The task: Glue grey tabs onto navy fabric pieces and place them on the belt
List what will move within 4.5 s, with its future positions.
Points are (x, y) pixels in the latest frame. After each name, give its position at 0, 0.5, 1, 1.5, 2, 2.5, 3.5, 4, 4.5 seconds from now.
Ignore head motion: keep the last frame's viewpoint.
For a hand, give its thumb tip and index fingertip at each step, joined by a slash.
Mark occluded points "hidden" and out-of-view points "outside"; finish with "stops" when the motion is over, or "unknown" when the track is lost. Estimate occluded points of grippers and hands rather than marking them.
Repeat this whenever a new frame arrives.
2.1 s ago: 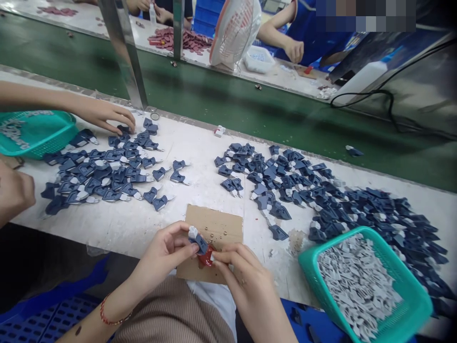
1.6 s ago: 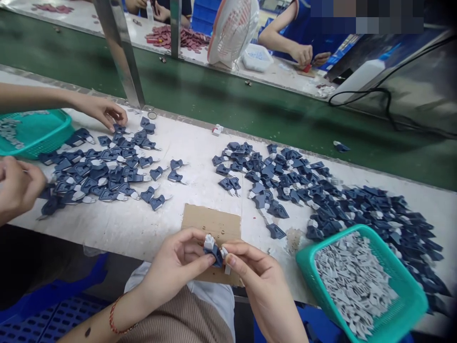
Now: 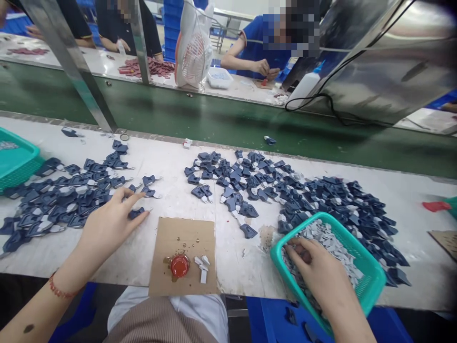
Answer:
navy fabric piece: (199, 191) (197, 191) (183, 209) (167, 240) (160, 244) (161, 254) (163, 255) (172, 256) (178, 257)
small grey tab: hidden (244, 281) (233, 269) (233, 263) (231, 268) (174, 265) (177, 262) (183, 258) (179, 262)
left hand: (146, 208)/(144, 197) (195, 198)/(201, 196) (187, 215)/(180, 207) (170, 237)/(172, 230) (158, 245)/(162, 236) (155, 257)/(157, 249) (159, 257)/(162, 250) (167, 260)/(169, 251) (176, 263)/(176, 251)
right hand: (286, 244)/(285, 247) (257, 283)/(252, 287) (237, 271)/(232, 266) (237, 273)/(232, 267) (234, 283)/(231, 268) (180, 268)/(171, 266) (181, 267)/(173, 271) (182, 257)/(182, 251) (180, 264)/(177, 259)

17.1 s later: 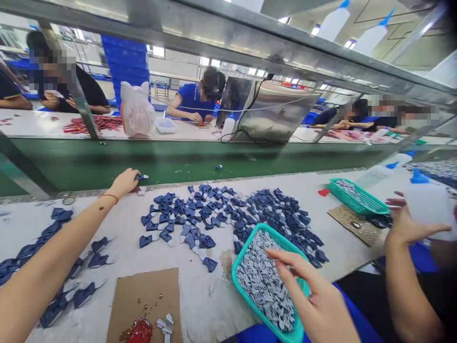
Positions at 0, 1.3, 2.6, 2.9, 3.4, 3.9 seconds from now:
navy fabric piece: (141, 176) (60, 342) hidden outside (120, 339) outside
small grey tab: hidden hidden (151, 319) (127, 337) (119, 339) outside
left hand: (145, 176)/(144, 172) (45, 342)/(63, 336) unknown

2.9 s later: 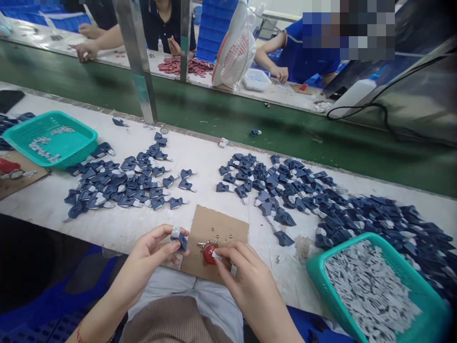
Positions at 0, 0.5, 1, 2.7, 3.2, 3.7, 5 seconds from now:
navy fabric piece: (179, 239) (213, 252) (214, 258) (173, 221) stops
small grey tab: (215, 254) (227, 254) (222, 263) hidden hidden hidden hidden
navy fabric piece: hidden hidden hidden (220, 117) (203, 119) (178, 203) (207, 255)
small grey tab: hidden hidden hidden hidden hidden (253, 254) (220, 258)
left hand: (183, 238)/(186, 235) (217, 257)/(215, 247) (220, 262)/(221, 252) (222, 123)/(221, 116) (206, 111)/(206, 112) (180, 193)/(186, 187) (215, 259)/(209, 253)
right hand: (220, 256)/(213, 257) (228, 256)/(225, 254) (221, 264)/(224, 268) (357, 268)/(336, 262) unknown

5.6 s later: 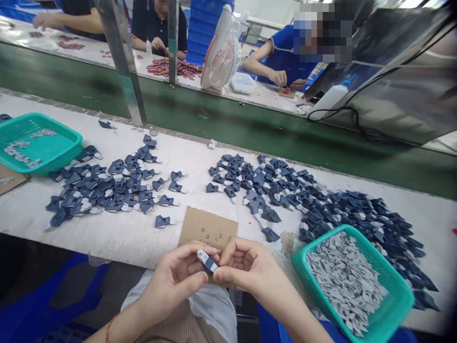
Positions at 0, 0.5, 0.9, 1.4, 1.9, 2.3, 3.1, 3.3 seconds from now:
navy fabric piece: (213, 189) (213, 189) (213, 189) (213, 189) (210, 190) (201, 207) (197, 232) (198, 238)
navy fabric piece: (207, 261) (185, 177) (195, 117) (207, 119) stops
small grey tab: hidden hidden hidden hidden (302, 274) (259, 269) (265, 269) (263, 267)
left hand: (213, 272)/(218, 255) (197, 180)/(192, 170) (201, 119)/(197, 115) (219, 146)/(216, 148) (216, 192)/(219, 190) (213, 210)/(207, 202) (203, 226)/(200, 223) (206, 236)/(200, 225)
right hand: (211, 276)/(222, 268) (330, 262)/(321, 257) (325, 265)/(313, 266) (326, 268)/(317, 272) (307, 275)/(301, 275) (277, 276)/(257, 272) (271, 275)/(263, 269) (267, 273)/(261, 269)

